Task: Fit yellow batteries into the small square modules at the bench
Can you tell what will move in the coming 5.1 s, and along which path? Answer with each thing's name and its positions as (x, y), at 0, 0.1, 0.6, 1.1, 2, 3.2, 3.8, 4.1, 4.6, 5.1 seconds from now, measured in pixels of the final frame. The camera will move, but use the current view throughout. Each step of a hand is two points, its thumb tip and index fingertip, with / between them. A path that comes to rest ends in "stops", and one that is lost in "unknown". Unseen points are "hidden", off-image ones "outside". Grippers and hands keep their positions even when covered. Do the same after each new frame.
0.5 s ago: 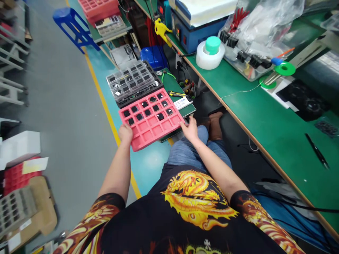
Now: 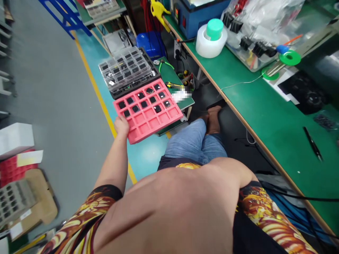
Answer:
small square black module: (167, 104) (167, 104) (167, 104) (167, 104) (169, 100) (177, 101) (137, 55) (145, 62) (149, 53) (149, 53)
left hand: (121, 117)/(123, 120) (121, 117)/(123, 120) (120, 116)/(120, 121) (166, 105)/(169, 100) (170, 103)/(168, 102) (170, 105)/(171, 109) (139, 63)/(133, 56) (142, 72)/(140, 63) (159, 95)/(163, 94) (160, 98)/(161, 97)

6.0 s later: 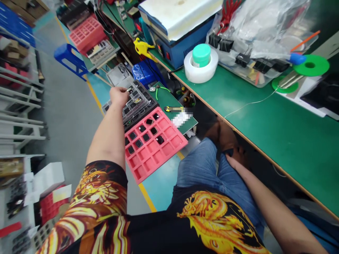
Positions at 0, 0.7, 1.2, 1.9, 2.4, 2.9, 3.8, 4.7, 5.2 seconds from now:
small square black module: (129, 92) (137, 102) stops
left hand: (129, 94)/(128, 92) (142, 110)/(143, 108) (147, 128)/(148, 125) (155, 132)/(154, 126) (148, 128)/(150, 125) unknown

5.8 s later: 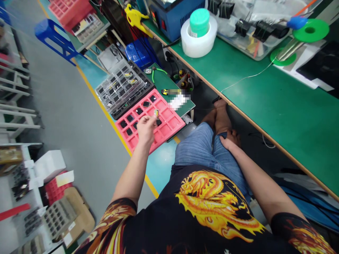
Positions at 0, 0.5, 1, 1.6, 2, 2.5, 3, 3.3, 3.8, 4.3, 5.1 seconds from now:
small square green-backed module: (146, 104) (146, 104) (146, 104) (146, 104) (140, 97) (142, 109) (149, 115) (153, 116) stops
left hand: (154, 115)/(152, 120) (155, 120)/(151, 124) (153, 117)/(149, 119) (146, 109)/(150, 102) (139, 98)/(138, 95) (139, 107)/(141, 106) (145, 115)/(148, 110) (150, 114)/(154, 112) (155, 117)/(156, 112) (149, 111)/(159, 113) (151, 111)/(154, 117)

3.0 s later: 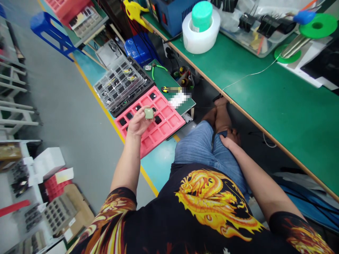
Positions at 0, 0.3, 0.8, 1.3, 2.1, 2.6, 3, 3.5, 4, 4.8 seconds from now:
small square green-backed module: (149, 113) (153, 114) (155, 114) (154, 114) (153, 115) (141, 103) (143, 104) stops
left hand: (145, 113)/(148, 108) (150, 112)/(154, 110) (155, 115)/(156, 110) (149, 109)/(159, 111) (151, 109)/(154, 114) (145, 104)/(141, 102) (138, 110)/(138, 105) (139, 115)/(137, 110) (147, 118)/(142, 119) (135, 118)/(135, 115)

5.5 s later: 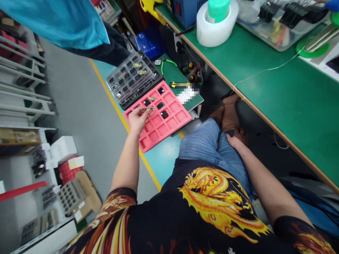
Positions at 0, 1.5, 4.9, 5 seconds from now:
small square black module: (150, 110) (197, 134) (143, 112) (144, 110)
left hand: (149, 110)/(147, 108) (196, 134)/(194, 130) (144, 113)/(143, 112) (145, 112)/(145, 110)
right hand: (226, 133)/(234, 128) (204, 127)/(204, 131) (230, 132)/(232, 130) (229, 132)/(231, 130)

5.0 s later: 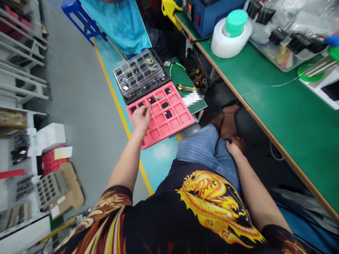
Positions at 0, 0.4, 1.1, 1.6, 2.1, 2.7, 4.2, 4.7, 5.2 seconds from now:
small square black module: hidden (147, 113) (147, 113) (138, 109) (139, 111) (133, 108) (134, 102) (137, 104) (141, 106)
left hand: (150, 110)/(150, 108) (143, 116)/(143, 112) (148, 117)/(147, 113) (136, 111)/(137, 111) (140, 115)/(136, 110) (131, 110)/(134, 112) (134, 104)/(132, 102) unknown

